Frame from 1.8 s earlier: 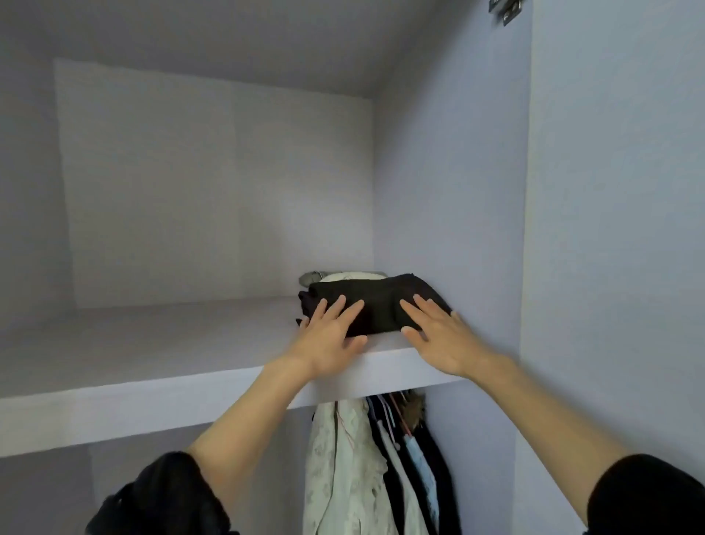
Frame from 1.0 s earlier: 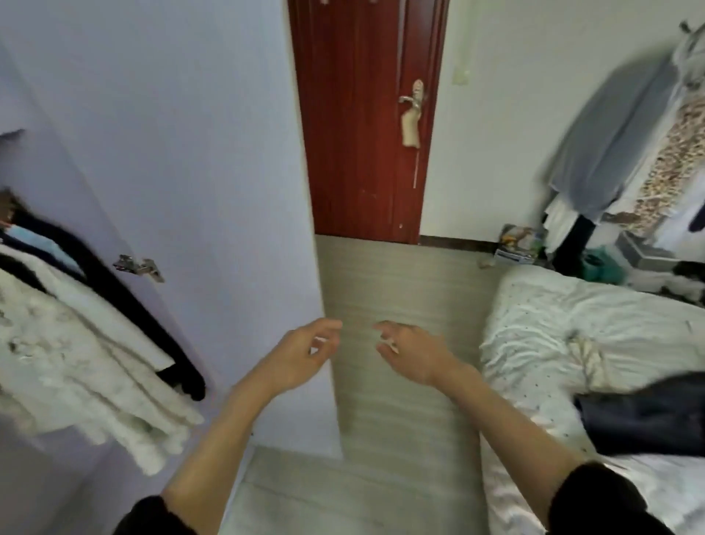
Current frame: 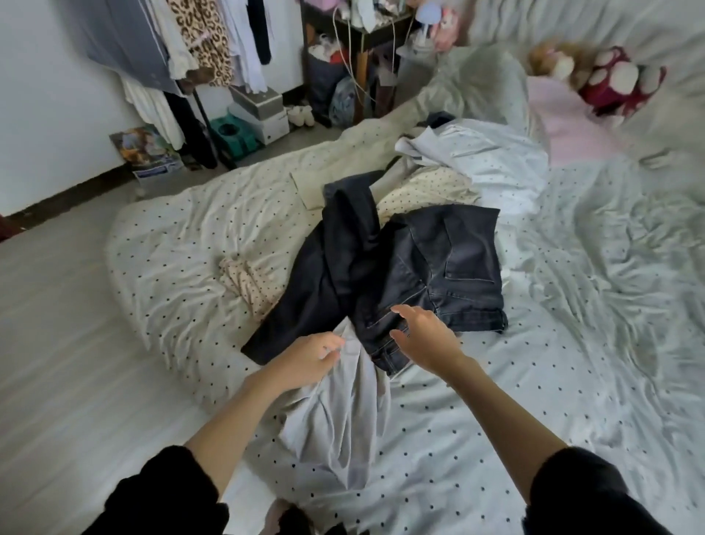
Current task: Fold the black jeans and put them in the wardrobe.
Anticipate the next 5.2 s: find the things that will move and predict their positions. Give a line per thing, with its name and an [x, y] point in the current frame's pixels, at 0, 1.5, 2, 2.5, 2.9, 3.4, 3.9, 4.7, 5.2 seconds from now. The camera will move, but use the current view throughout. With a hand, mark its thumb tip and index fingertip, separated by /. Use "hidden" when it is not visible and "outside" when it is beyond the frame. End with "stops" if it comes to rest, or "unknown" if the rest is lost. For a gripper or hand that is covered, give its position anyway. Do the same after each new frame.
black jeans: [391, 270] [449, 287] [509, 348] [474, 349] [478, 341] [462, 331] [472, 327] [606, 246] outside
left hand: [339, 349]/[346, 338] [430, 288]/[436, 281] [566, 305]/[570, 306] [469, 358]/[470, 356] [484, 286]/[480, 284] [473, 346]/[491, 327] [455, 276]/[451, 272] [608, 81]/[602, 77] unknown
right hand: [392, 327]/[393, 303] [582, 358]/[574, 335] outside [540, 520]/[570, 475] [611, 446]/[613, 426] [604, 368]/[615, 357] [609, 397]/[608, 350] outside unknown

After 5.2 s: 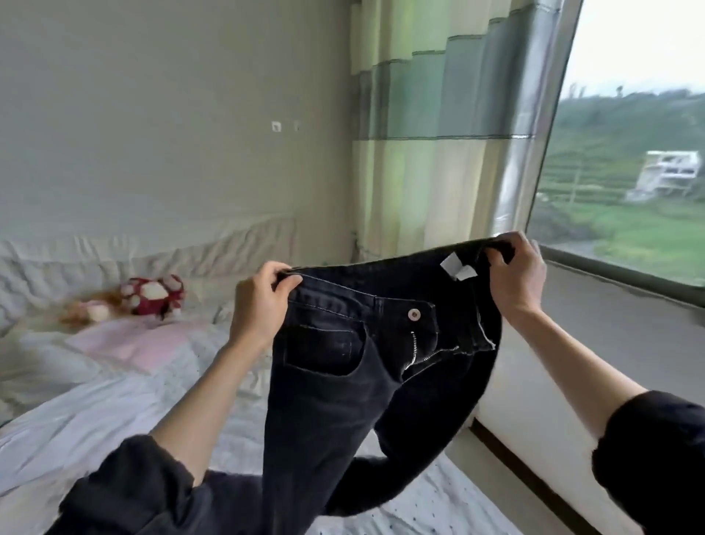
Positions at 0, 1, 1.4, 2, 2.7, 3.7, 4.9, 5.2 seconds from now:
black jeans: [363, 392] [603, 349] [378, 457] [283, 442] [322, 432] [342, 525] outside outside
left hand: [294, 276]/[288, 271] [489, 211]/[477, 221] [249, 335]/[234, 343] [152, 374]/[141, 382] [273, 462]/[262, 460] outside outside outside
right hand: [494, 251]/[492, 243] [691, 132]/[682, 121] [407, 286]/[402, 276] [288, 316]/[285, 312] [308, 463]/[310, 457] outside outside outside

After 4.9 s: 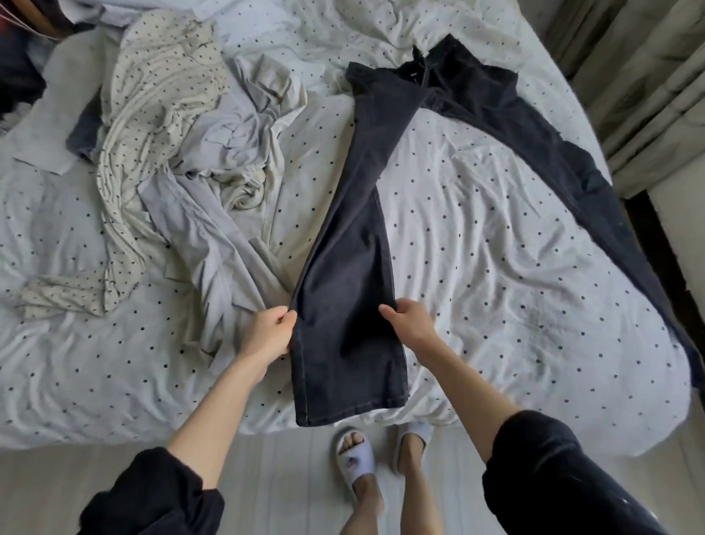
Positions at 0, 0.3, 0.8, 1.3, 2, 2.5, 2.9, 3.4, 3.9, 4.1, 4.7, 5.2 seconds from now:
black jeans: [380, 165] [405, 181] [434, 178] [451, 183] [579, 171] [620, 177] [562, 210] [589, 218] [560, 245] [529, 249] [539, 245] [453, 245]
left hand: [290, 313]/[295, 326] [334, 328]/[344, 337] [349, 340]/[354, 361] [398, 353]/[389, 330] [585, 335]/[575, 302] [681, 298]/[683, 303] [556, 323]/[553, 335] [638, 310]/[632, 327] [577, 377]/[558, 395] [527, 421]/[514, 408] [461, 415]/[451, 393] [386, 366]/[395, 363]
right hand: [380, 304]/[386, 317] [466, 307]/[492, 327] [505, 344]/[528, 376] [530, 374]/[524, 362] [692, 338]/[678, 333] outside [648, 349]/[650, 335] outside outside [664, 432]/[660, 438] [635, 431]/[620, 415] [437, 391]/[423, 372]

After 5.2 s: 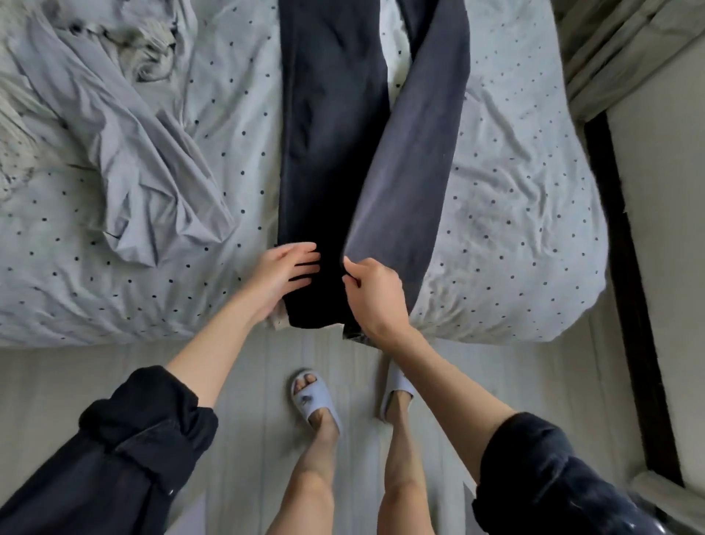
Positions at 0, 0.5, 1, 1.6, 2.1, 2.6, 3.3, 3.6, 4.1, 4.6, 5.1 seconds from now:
black jeans: [380, 121] [359, 133] [340, 120] [353, 93] [358, 96] [346, 79] [340, 74] [333, 95] [339, 81] [335, 76] [336, 51]
left hand: [306, 247]/[317, 246] [324, 230]/[313, 228] [287, 235]/[283, 241] [318, 162]/[316, 168] [390, 16]/[385, 22] outside [322, 20]/[299, 26] [285, 55]/[272, 54] outside outside outside
right hand: [353, 267]/[343, 253] [314, 281]/[302, 271] [306, 288]/[305, 278] [393, 141]/[391, 128] [428, 44]/[424, 32] [365, 4]/[364, 2] [347, 16]/[351, 6] [341, 72]/[337, 34] outside outside outside

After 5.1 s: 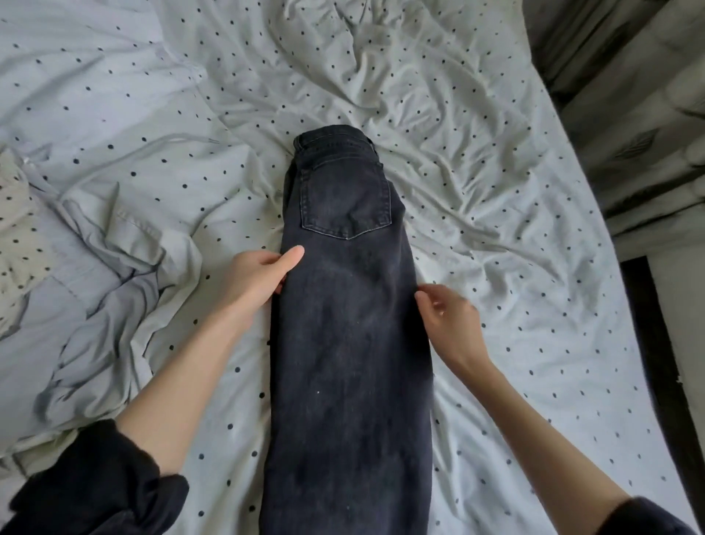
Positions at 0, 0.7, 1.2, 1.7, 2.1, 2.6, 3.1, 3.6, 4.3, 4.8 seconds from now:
black jeans: [349, 359] [350, 443] [345, 519] [353, 519] [352, 514] outside outside [350, 457] outside [352, 386]
left hand: [300, 245]/[295, 270] [296, 452]/[272, 451] outside outside outside outside outside outside outside outside/[335, 469]
right hand: [419, 291]/[416, 287] [408, 503]/[420, 500] outside outside outside outside outside outside outside [400, 449]/[415, 384]

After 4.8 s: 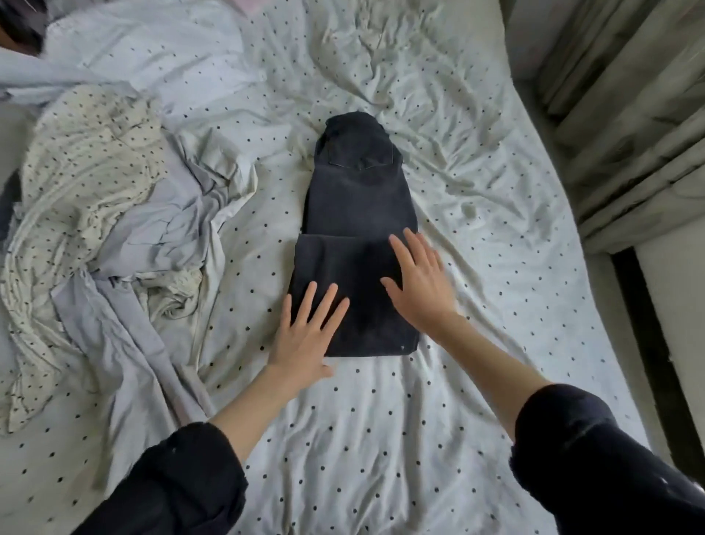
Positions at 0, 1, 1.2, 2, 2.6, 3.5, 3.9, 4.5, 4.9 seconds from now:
black jeans: [356, 243] [369, 258] [370, 282] [365, 246] [368, 242] [364, 296] [363, 286] stops
left hand: [335, 368]/[342, 294] [335, 384]/[351, 385] [334, 428]/[339, 413] [331, 320]/[358, 281] [354, 317]/[356, 323] [337, 371]/[347, 293] [337, 358]/[337, 274] [356, 315]/[342, 276] [310, 285]/[293, 282]
right hand: [385, 278]/[396, 236] [427, 388]/[427, 402] [433, 426]/[434, 428] [392, 381]/[397, 303] [417, 330]/[401, 315] [393, 258]/[391, 231] [360, 366]/[373, 290] [365, 321]/[369, 275] [421, 285]/[425, 289]

